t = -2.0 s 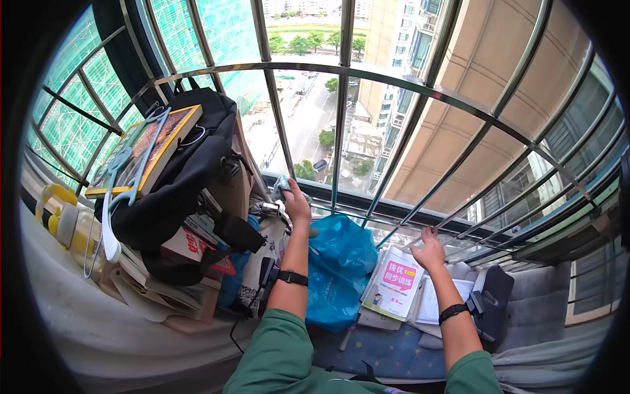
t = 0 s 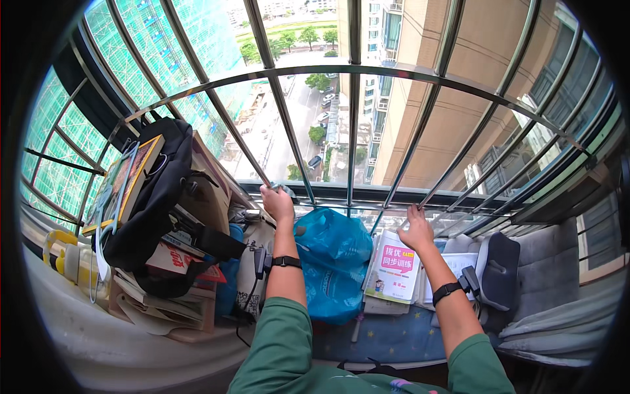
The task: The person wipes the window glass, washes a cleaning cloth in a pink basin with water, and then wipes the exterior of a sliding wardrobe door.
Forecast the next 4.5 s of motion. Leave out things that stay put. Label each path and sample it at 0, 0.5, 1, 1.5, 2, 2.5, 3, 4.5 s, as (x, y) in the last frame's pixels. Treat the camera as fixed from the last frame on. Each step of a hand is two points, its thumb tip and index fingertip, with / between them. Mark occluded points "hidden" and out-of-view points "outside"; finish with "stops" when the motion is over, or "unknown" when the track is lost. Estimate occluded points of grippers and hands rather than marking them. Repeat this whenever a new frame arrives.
blue-gray striped cleaning cloth: (282, 190) (263, 156) (263, 188) (245, 118) (304, 213) (356, 305) (384, 342) (316, 208)
left hand: (281, 189)/(272, 189) (250, 143)/(241, 148) (261, 185)/(252, 181) (264, 121)/(241, 102) (303, 217)/(305, 211) (324, 315)/(344, 283) (347, 354)/(343, 313) (315, 218)/(321, 197)
right hand: (401, 232)/(412, 209) (399, 233)/(411, 209) (394, 231)/(406, 207) (397, 234)/(409, 209) (394, 233)/(406, 207) (382, 295)/(364, 295) (426, 330)/(423, 320) (439, 344)/(432, 336)

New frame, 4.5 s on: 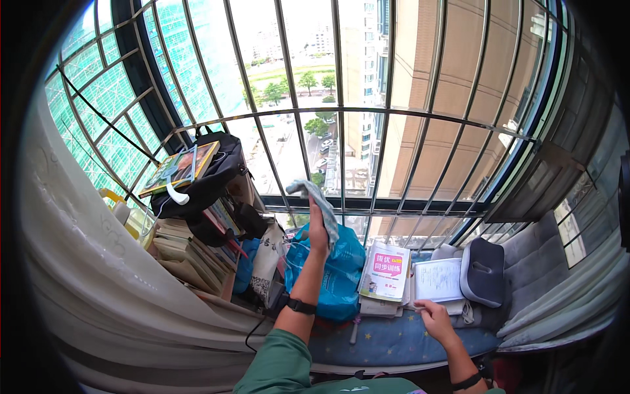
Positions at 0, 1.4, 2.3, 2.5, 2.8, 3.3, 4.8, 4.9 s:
blue-gray striped cleaning cloth: (317, 202) (314, 150) (342, 135) (347, 139) (350, 167) (349, 168) (375, 194) (373, 199)
left hand: (316, 207)/(321, 195) (330, 168)/(325, 147) (378, 144)/(360, 129) (387, 135)/(361, 120) (373, 190)/(364, 170) (370, 195)/(360, 180) (388, 217)/(384, 195) (384, 227)/(383, 204)
right hand: (424, 312)/(415, 305) (430, 392)/(426, 388) (422, 384)/(418, 379) (421, 389)/(417, 385) (422, 385)/(417, 383) (421, 387)/(415, 385) outside/(417, 393) outside/(418, 392)

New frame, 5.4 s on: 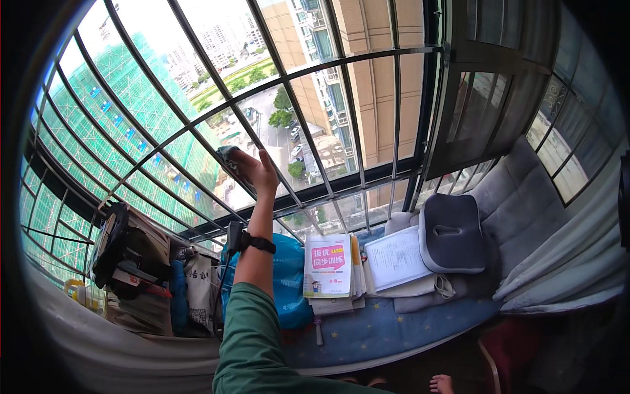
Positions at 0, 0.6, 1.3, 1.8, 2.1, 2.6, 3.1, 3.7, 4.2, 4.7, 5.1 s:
blue-gray striped cleaning cloth: (232, 161) (262, 148) (286, 128) (293, 143) (279, 118) (313, 189) (306, 167) (310, 115) (325, 141) (308, 96) (338, 185)
left hand: (263, 153)/(235, 151) (295, 161)/(268, 147) (326, 144)/(298, 123) (327, 163)/(307, 140) (325, 125)/(302, 103) (329, 216)/(327, 189) (310, 183)/(313, 167) (332, 103)/(307, 99) (361, 149)/(344, 133) (352, 105)/(338, 88) (357, 198)/(351, 182)
right hand: (435, 378)/(432, 377) outside/(434, 391) (439, 386)/(437, 383) (432, 383)/(432, 380) (440, 382)/(437, 380) (435, 387)/(432, 384) (437, 388)/(435, 386) (452, 374)/(449, 372) (451, 383)/(449, 381) (455, 385)/(453, 383) (449, 392)/(447, 391)

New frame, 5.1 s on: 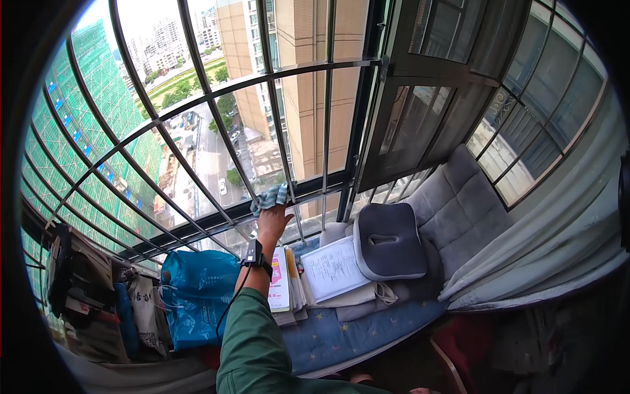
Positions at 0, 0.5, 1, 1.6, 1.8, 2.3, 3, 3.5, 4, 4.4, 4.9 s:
blue-gray striped cleaning cloth: (271, 199) (297, 174) (299, 142) (292, 137) (297, 190) (340, 101) (328, 148) (323, 145) (330, 179) (348, 331) (423, 364)
left hand: (290, 212)/(283, 196) (298, 186)/(296, 170) (332, 165)/(315, 140) (330, 162)/(316, 133) (313, 209)/(308, 189) (348, 127)/(356, 105) (338, 166)/(342, 143) (332, 155)/(335, 139) (331, 191)/(331, 184) (344, 328)/(351, 321) (422, 355)/(432, 358)
right hand: (411, 391)/(408, 390) (403, 393)/(402, 392) (417, 374)/(413, 373) (425, 377)/(422, 376) (424, 379)/(420, 378) (421, 375)/(418, 373) (417, 375)/(414, 374) (414, 372)/(411, 371) (412, 384)/(411, 382) (417, 369)/(415, 366) (429, 373)/(434, 359)

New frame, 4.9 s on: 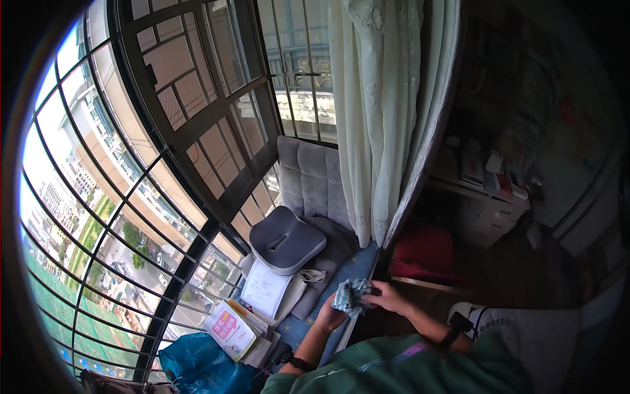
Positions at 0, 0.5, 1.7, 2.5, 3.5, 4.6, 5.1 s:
blue-gray striped cleaning cloth: (351, 296) (353, 284) (500, 299) (531, 346) (544, 272) (568, 276) (561, 298)
left hand: (340, 291)/(354, 287) (343, 282)/(352, 273) (494, 262)/(493, 274) (452, 295)/(448, 294) (478, 228)/(476, 230) (531, 228)/(528, 229) (548, 228)/(545, 228)
right hand: (363, 299)/(360, 287) (455, 273)/(454, 267) (528, 295)/(527, 292) (551, 334)/(550, 333) (557, 253)/(554, 253) (579, 269)/(574, 276) (564, 300)/(559, 306)

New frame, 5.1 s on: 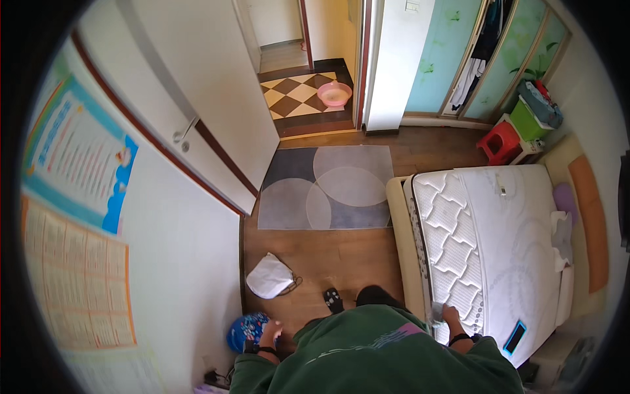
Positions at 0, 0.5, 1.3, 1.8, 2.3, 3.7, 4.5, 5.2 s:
blue-gray striped cleaning cloth: (438, 313) (389, 217) (342, 105) (330, 88) (324, 69) (326, 102) stops
left hand: (284, 323)/(284, 328) (259, 230)/(260, 234) (271, 102)/(270, 105) (279, 78)/(278, 82) (278, 64)/(277, 67) (319, 109)/(327, 109) (325, 105)/(323, 111) (325, 98)/(327, 101)
right hand: (441, 305)/(446, 310) (392, 212)/(396, 215) (340, 88)/(344, 95) (336, 84)/(335, 90) (332, 79)/(331, 82) (326, 103)/(332, 104) (323, 93)/(322, 95) (324, 106)/(327, 109)

